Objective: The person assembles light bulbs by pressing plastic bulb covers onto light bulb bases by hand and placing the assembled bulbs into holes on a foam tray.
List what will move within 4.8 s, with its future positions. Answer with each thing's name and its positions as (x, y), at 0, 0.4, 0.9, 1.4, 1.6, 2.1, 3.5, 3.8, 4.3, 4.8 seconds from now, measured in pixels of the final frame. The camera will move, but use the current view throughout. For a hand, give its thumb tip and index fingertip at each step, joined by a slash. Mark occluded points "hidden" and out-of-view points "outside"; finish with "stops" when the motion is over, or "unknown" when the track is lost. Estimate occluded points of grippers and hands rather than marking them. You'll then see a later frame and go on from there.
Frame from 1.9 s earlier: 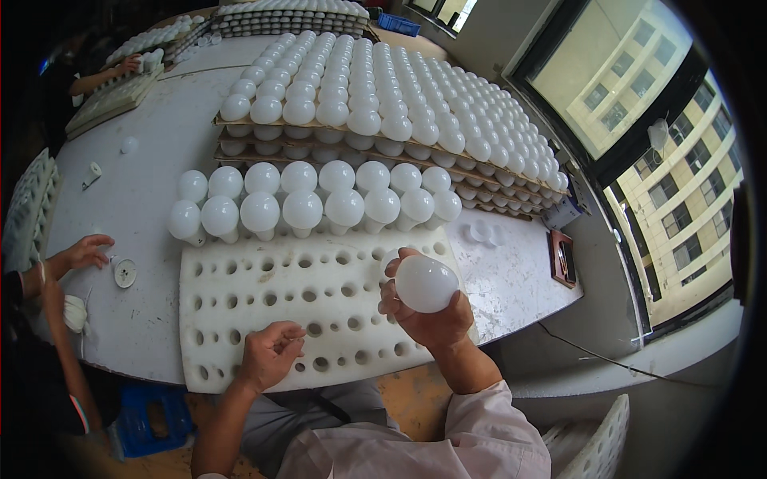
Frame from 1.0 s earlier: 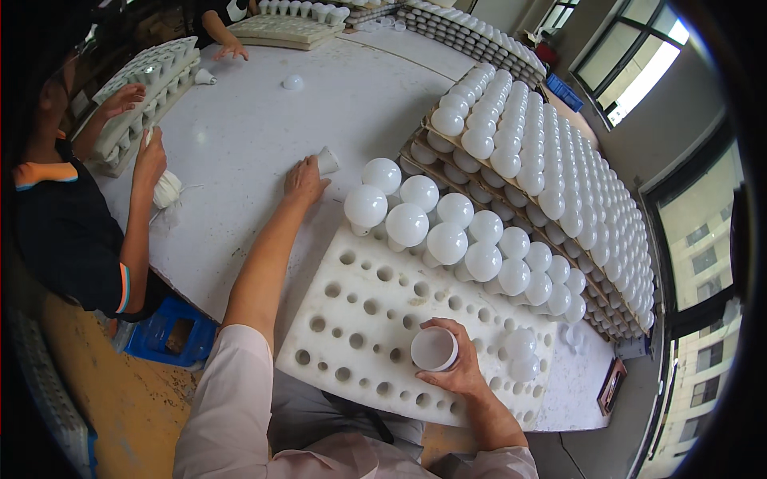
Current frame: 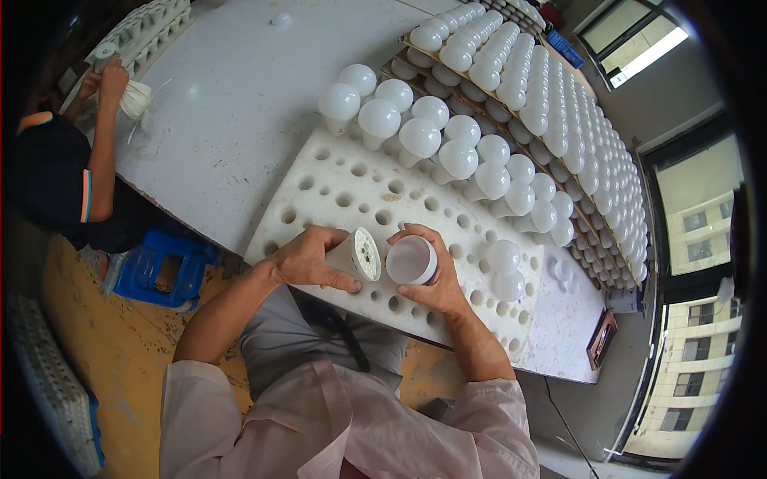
white plastic bulb cover: (411, 260) (405, 269) (390, 277) (386, 287) (388, 286) (397, 300) (297, 151) (303, 159) stops
white light bulb base: (355, 255) (359, 267) (361, 274) (361, 276) (364, 274) (370, 300) hidden hidden hidden hidden
left hand: (356, 288)/(359, 256) (358, 299)/(359, 270) (359, 305)/(355, 273) (379, 301)/(361, 273) (381, 295)/(364, 273) (394, 295)/(374, 293) (312, 176)/(299, 148) (317, 188)/(296, 143) (321, 178)/(309, 137) (300, 129)/(306, 141)
right hand: (396, 294)/(406, 227) (390, 302)/(395, 239) (374, 310)/(375, 244) (369, 303)/(369, 258) (370, 301)/(369, 259) (375, 306)/(378, 281) (442, 246)/(465, 220) (445, 242)/(463, 220) stops

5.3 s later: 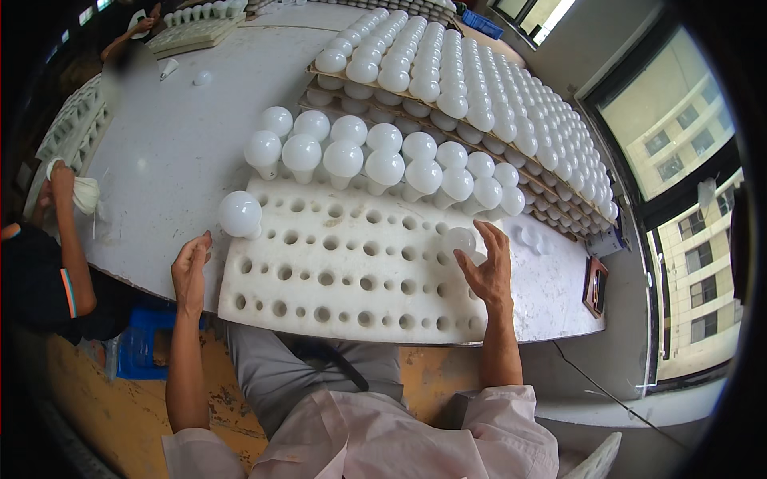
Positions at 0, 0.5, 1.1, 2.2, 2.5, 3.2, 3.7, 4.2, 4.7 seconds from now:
white plastic bulb cover: (459, 243) (457, 250) (383, 237) (387, 232) (393, 239) (378, 275) (378, 277) (367, 292) (362, 314)
white light bulb base: hidden hidden hidden (232, 186) (197, 190) (326, 286) (330, 291) (334, 298) (339, 311)
left hand: (196, 244)/(206, 242) (239, 283)/(231, 263) (176, 263)/(222, 244) (224, 203)/(229, 168) (204, 205)/(191, 188) (341, 319)/(338, 286) (344, 324)/(341, 288) (346, 326)/(335, 300) (351, 333)/(337, 305)
right hand: (457, 254)/(474, 223) (442, 269)/(466, 227) (372, 261)/(386, 216) (379, 254)/(391, 208) (380, 259)/(395, 207) (374, 310)/(367, 241) (376, 311)/(365, 242) (359, 324)/(343, 261) (349, 327)/(331, 305)

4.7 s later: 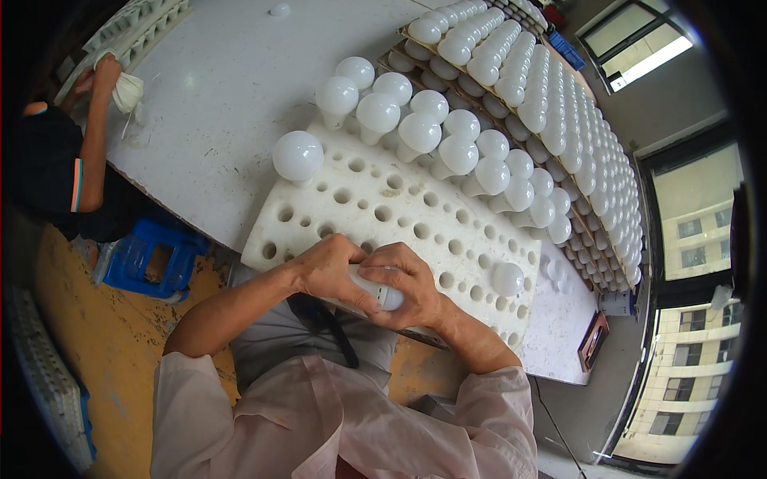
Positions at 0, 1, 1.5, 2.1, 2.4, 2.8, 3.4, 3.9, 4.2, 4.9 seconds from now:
white plastic bulb cover: (391, 293) (377, 172) (347, 162) stops
white plastic bulb cover: (507, 279) (507, 279) (507, 279) (506, 278) (510, 258) (493, 235) (502, 285) (462, 276) (451, 264) (477, 276)
left hand: (372, 309)/(363, 275) (318, 252)/(320, 235) (263, 235)/(256, 213) (253, 209)/(256, 196) (251, 207)/(253, 194) (251, 214)/(254, 200) (240, 217)/(245, 202) (235, 216)/(240, 200) (265, 245)/(267, 224) (379, 291)/(386, 277)
right hand: (371, 303)/(364, 275) (363, 201)/(380, 143) (449, 245)/(474, 210) (490, 280)/(519, 257) (534, 250)/(513, 234) (520, 218)/(487, 206) (543, 280)/(481, 233) (437, 314)/(451, 239) (415, 292)/(443, 229) (518, 287)/(458, 232)

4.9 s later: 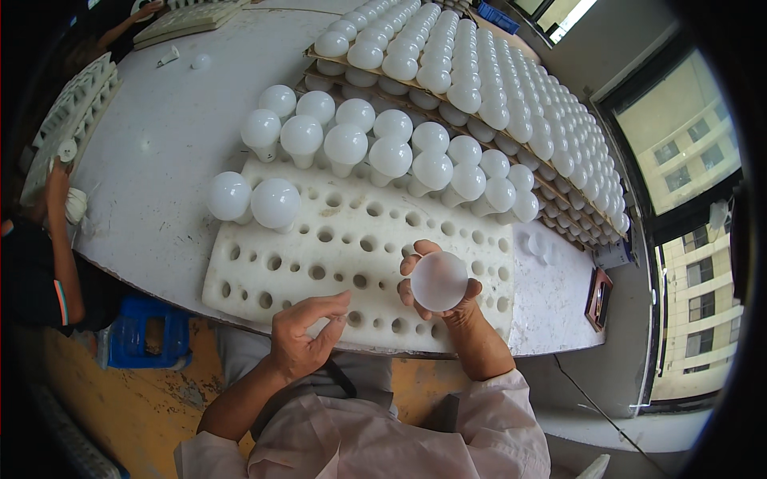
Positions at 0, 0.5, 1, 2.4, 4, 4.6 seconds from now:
white plastic bulb cover: (439, 281) (399, 308) (423, 273) (386, 294) (368, 323) (368, 297)
white light bulb base: hidden (158, 177) (158, 177) (340, 302) (345, 308) (342, 301)
left hand: (342, 321)/(344, 307) (394, 287)/(399, 270) (178, 265)/(181, 253) (350, 333)/(350, 294) (368, 326)/(352, 304) (367, 296)/(356, 307)
right hand: (487, 281)/(410, 242) (432, 290)/(366, 294) (462, 278)/(406, 250) (383, 330)/(376, 264) (352, 323)/(348, 296) (354, 313)/(364, 260)

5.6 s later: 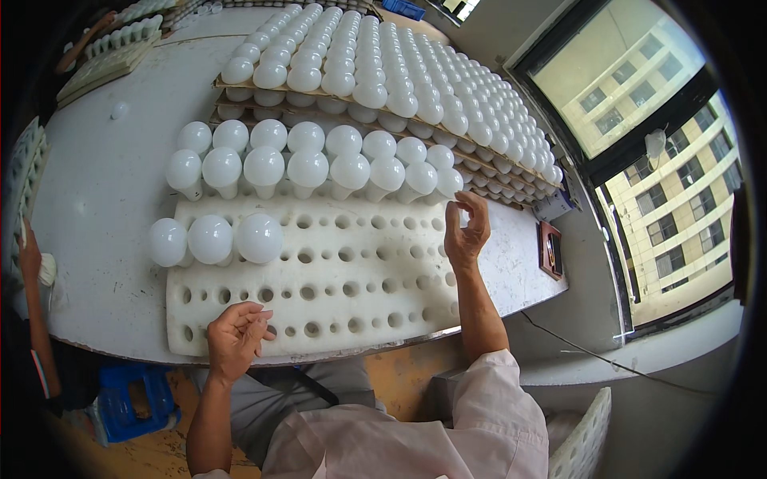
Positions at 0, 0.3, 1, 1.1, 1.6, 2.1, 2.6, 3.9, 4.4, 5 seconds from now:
white plastic bulb cover: (463, 218) (463, 218) (446, 232) (414, 245) (340, 272) (348, 240) stops
white plastic bulb cover: hidden hidden (473, 212) (442, 213) (370, 226) (371, 219) hidden (370, 218) stops
left hand: (261, 321)/(261, 310) (260, 324)/(259, 313) (261, 321)/(261, 312) (260, 323)/(261, 314) (265, 326)/(266, 316) (266, 328)/(266, 316) (267, 327)/(267, 314) (263, 330)/(266, 322) (127, 235)/(112, 214) (130, 221)/(117, 208)
right hand: (448, 207)/(459, 196) (473, 222)/(485, 203) (452, 244)/(452, 230) (432, 256)/(427, 240) (370, 273)/(354, 264) (365, 261)/(357, 237) (368, 263)/(368, 225) (500, 160)/(508, 142) (497, 154)/(508, 141) (510, 147)/(533, 144)

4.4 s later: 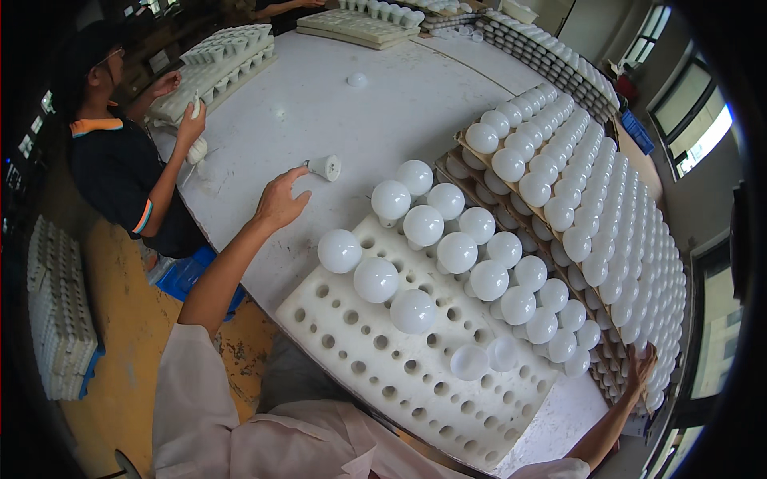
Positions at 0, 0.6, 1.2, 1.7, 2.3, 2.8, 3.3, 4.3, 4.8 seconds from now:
white plastic bulb cover: hidden (654, 356) (509, 389) (442, 402) (402, 395) (387, 398) (377, 406) (324, 317) (287, 259)
white plastic bulb cover: hidden hidden (512, 408) (491, 413) stops
white light bulb base: (325, 168) (332, 165) (296, 321) (362, 390) (352, 389) (352, 392) (353, 396) (299, 346) (265, 308)
left hand: (306, 197)/(303, 170) (315, 181)/(310, 162) (291, 315)/(305, 289) (362, 404)/(384, 374) (358, 407)/(369, 389) (360, 410)/(366, 387) (366, 417)/(371, 383) (314, 343)/(332, 303) (290, 280)/(290, 247)
right hand: (633, 347)/(649, 340) (645, 351)/(662, 360) (490, 398)/(529, 380) (420, 426)/(456, 373) (381, 420)/(407, 369) (363, 420)/(388, 367) (364, 407)/(369, 378) (482, 323)/(505, 300) (517, 307)/(543, 286)

